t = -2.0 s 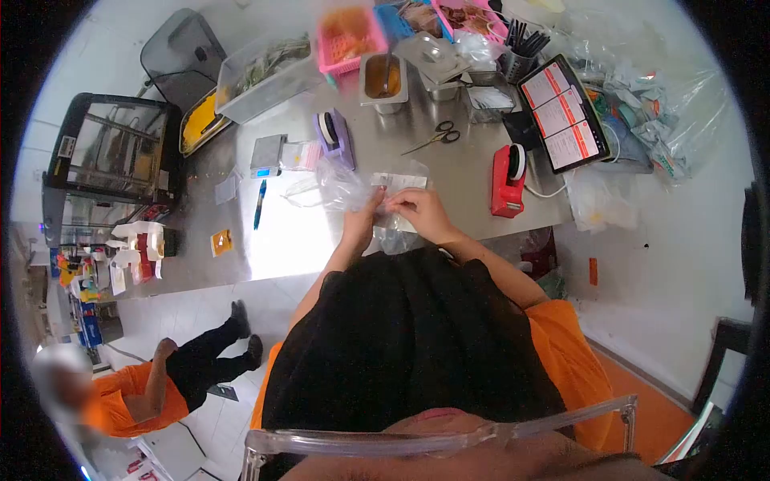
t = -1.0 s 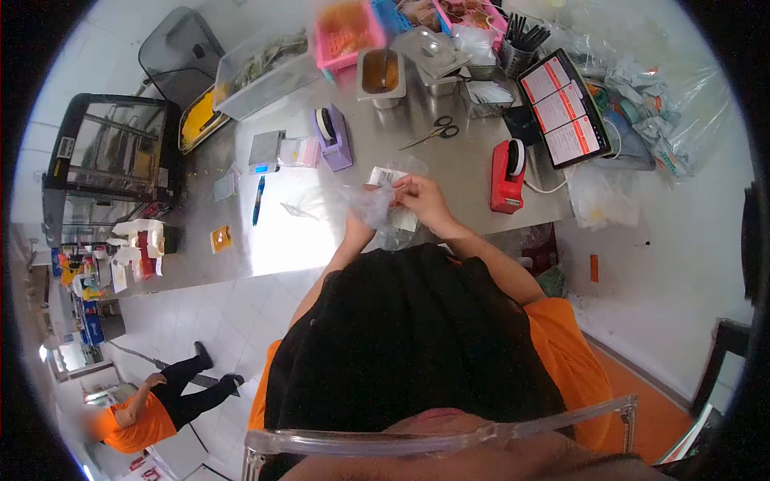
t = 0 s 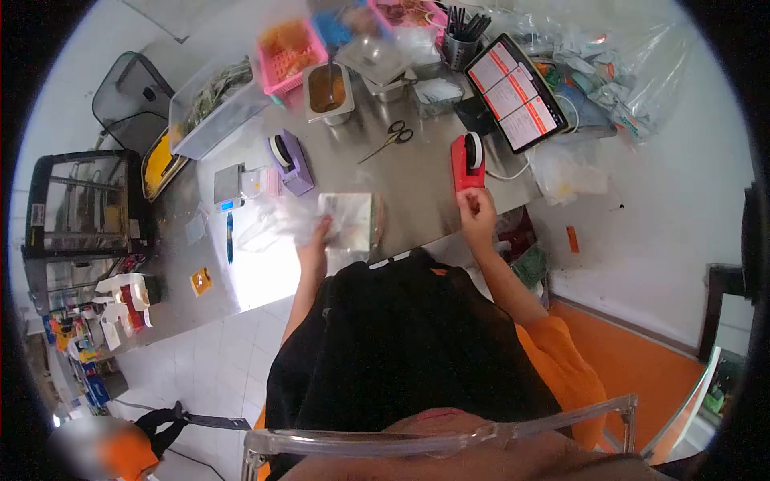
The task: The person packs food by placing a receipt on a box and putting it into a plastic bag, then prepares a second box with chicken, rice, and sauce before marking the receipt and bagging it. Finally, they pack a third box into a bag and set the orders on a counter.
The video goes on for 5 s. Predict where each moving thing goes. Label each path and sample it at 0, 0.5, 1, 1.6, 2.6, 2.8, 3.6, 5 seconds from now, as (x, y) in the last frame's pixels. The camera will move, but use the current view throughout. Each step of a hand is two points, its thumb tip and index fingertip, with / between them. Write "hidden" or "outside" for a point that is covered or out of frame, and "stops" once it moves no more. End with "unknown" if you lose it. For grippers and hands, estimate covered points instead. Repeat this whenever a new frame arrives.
food box in clear plastic bag: (339, 222) (251, 273) (246, 266) (277, 255) (508, 463) (507, 476) outside outside
long white receipt: hidden hidden hidden hidden outside outside outside (495, 473)
left hand: (325, 222)/(323, 217) (237, 274)/(238, 269) (237, 274)/(239, 267) (282, 272)/(288, 258) (504, 472)/(519, 457) (510, 478)/(522, 470) outside (475, 473)/(474, 464)
right hand: (452, 198)/(455, 198) (287, 173)/(290, 170) (291, 167)/(305, 149) (350, 267)/(369, 247) outside outside outside outside

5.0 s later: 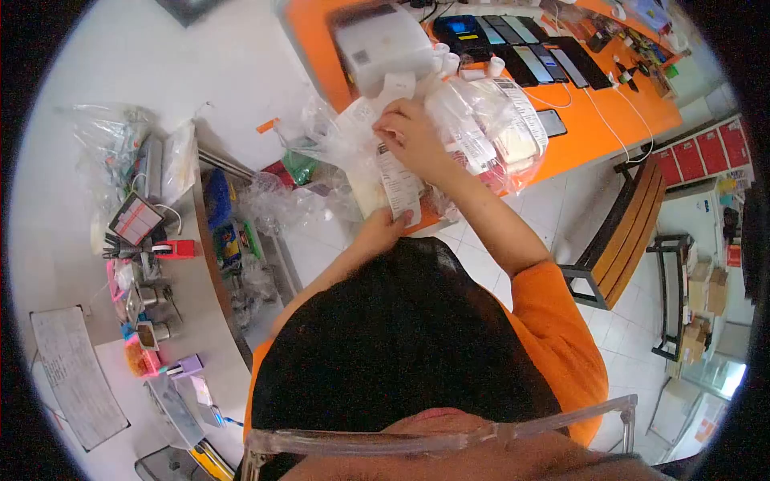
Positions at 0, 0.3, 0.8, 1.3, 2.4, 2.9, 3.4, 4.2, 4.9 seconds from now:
red chicken and rice box: hidden hidden hidden hidden outside outside outside (266, 427) (215, 392)
left hand: (409, 213)/(408, 213) (408, 213)/(407, 212) (405, 220)/(410, 216) (395, 242)/(393, 242) (378, 480)/(376, 477) outside outside outside outside
right hand: (379, 133)/(381, 128) (356, 143)/(352, 132) (418, 223)/(419, 203) (414, 206)/(420, 197) (322, 294)/(322, 280) outside outside (271, 419)/(272, 410) (164, 434)/(161, 433)

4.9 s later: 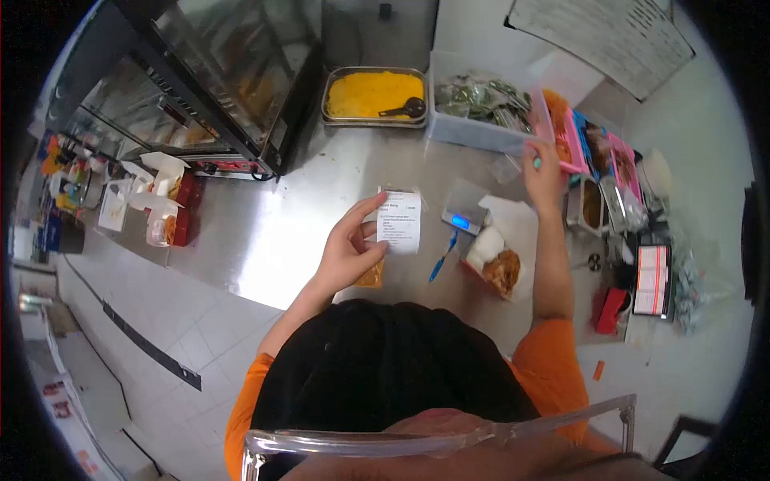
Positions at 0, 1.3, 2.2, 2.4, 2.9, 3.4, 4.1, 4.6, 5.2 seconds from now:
short white order receipt: (399, 221) (342, 166) (375, 221) (376, 229) (419, 244) (468, 236) (456, 268) (457, 266) (460, 264)
small packet of green leaves: hidden hidden (535, 81) (523, 138) (487, 254) (481, 271) stops
left hand: (385, 247)/(386, 194) (324, 193)/(321, 146) (352, 251)/(357, 196) (357, 253)/(362, 202) (404, 268)/(414, 228) (474, 250)/(466, 227) (463, 281)/(455, 259) stops
right hand: (529, 151)/(531, 142) (446, 126)/(446, 114) (537, 97)/(543, 87) (531, 80)/(549, 72) (489, 274)/(492, 270) (597, 179)/(598, 175) (569, 164)/(570, 164) (565, 145)/(566, 143) (570, 167)/(569, 166)

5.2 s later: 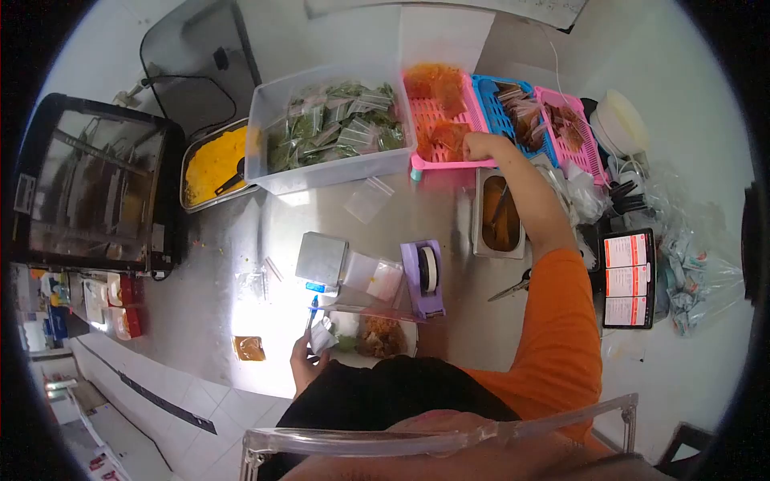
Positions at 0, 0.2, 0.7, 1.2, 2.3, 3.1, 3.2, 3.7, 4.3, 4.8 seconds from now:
short white order receipt: (321, 334) (322, 341) (296, 348) (268, 371) (290, 370) stops
orange sauce packet: (449, 139) (448, 138) (446, 243) (354, 368) (343, 350) stops
blue pen: (313, 310) (313, 310) (313, 310) (313, 310) (312, 387) (304, 401) (309, 396) (306, 399) (300, 416) (302, 416)
left hand: (327, 353)/(310, 332) (328, 355)/(307, 335) (296, 366)/(281, 350) (268, 391)/(250, 376) (297, 400)/(277, 375) stops
right hand: (469, 162)/(469, 160) (469, 149)/(470, 147) (481, 226)/(467, 224) (360, 371)/(355, 369) (295, 395)/(294, 392) (293, 399)/(292, 397) (296, 396)/(296, 393) (298, 397)/(298, 394) (294, 409)/(292, 405) (299, 408)/(300, 404)

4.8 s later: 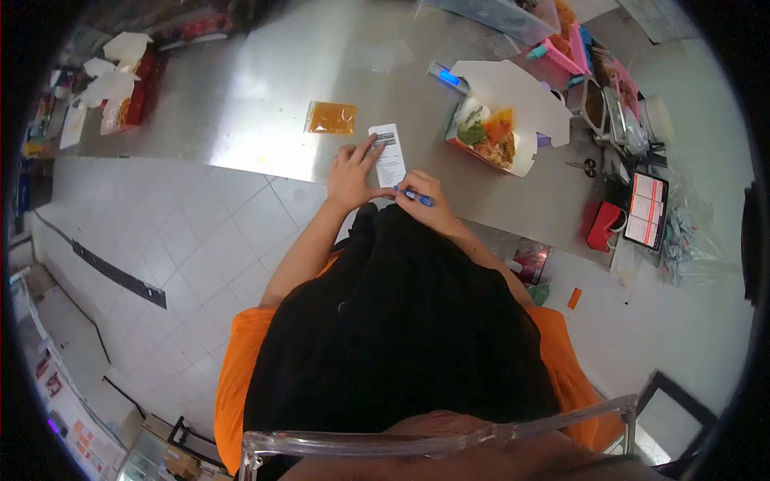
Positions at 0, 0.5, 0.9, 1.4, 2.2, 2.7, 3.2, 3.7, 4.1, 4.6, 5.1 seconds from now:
red chicken and rice box: (490, 133) (490, 133) (491, 136) (498, 138) (482, 142) (484, 149) stops
orange sauce packet: (499, 124) (520, 125) (533, 150) (531, 153) hidden hidden hidden hidden hidden hidden hidden
blue pen: (414, 196) (431, 160) stops
left hand: (389, 193)/(382, 146) (395, 193)/(384, 142) (468, 132)/(461, 106) (506, 121)/(510, 105) (469, 121)/(465, 113) (468, 167)/(466, 120) (473, 178)/(471, 120) (474, 167)/(488, 135) (466, 176)/(478, 148) (387, 153)/(374, 133) (391, 149)/(391, 133)
right hand: (400, 193)/(405, 186) (491, 121)/(489, 113) (557, 156)/(558, 150) (549, 152)/(548, 141) (530, 160)/(539, 148) (518, 181)/(534, 154) (506, 191)/(531, 159) (506, 183)/(511, 153) (526, 158)/(539, 141) (553, 142)/(550, 139) (556, 141)/(565, 132)

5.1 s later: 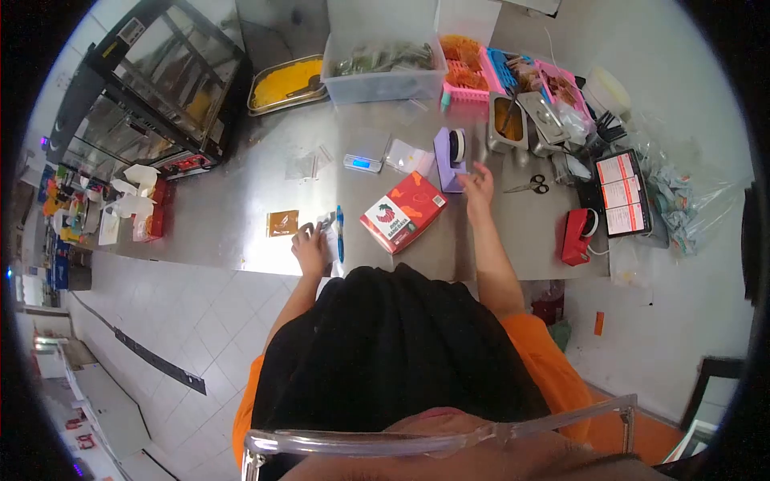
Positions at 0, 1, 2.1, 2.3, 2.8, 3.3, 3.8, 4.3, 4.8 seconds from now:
red chicken and rice box: (403, 213) (410, 209) (408, 219) (408, 219) (407, 220) (405, 225) (497, 240) (543, 219) (548, 215)
short white order receipt: (327, 237) (393, 196) (416, 219) (417, 219) (415, 220) (414, 229) (503, 244) (547, 222) (550, 218)
left hand: (322, 237)/(318, 225) (411, 240)/(397, 193) (408, 239)/(419, 215) (407, 240)/(419, 215) (404, 229)/(416, 215) (401, 247)/(417, 224) (476, 272)/(504, 235) (528, 260)/(531, 217) (534, 246)/(538, 217)
right hand: (463, 177)/(476, 163) (433, 206)/(442, 181) (426, 224)/(437, 196) (425, 227)/(443, 201) (439, 217)/(453, 198) (426, 208)/(446, 180) (610, 271)/(616, 267) (637, 265)/(640, 264) (641, 271)/(643, 267)

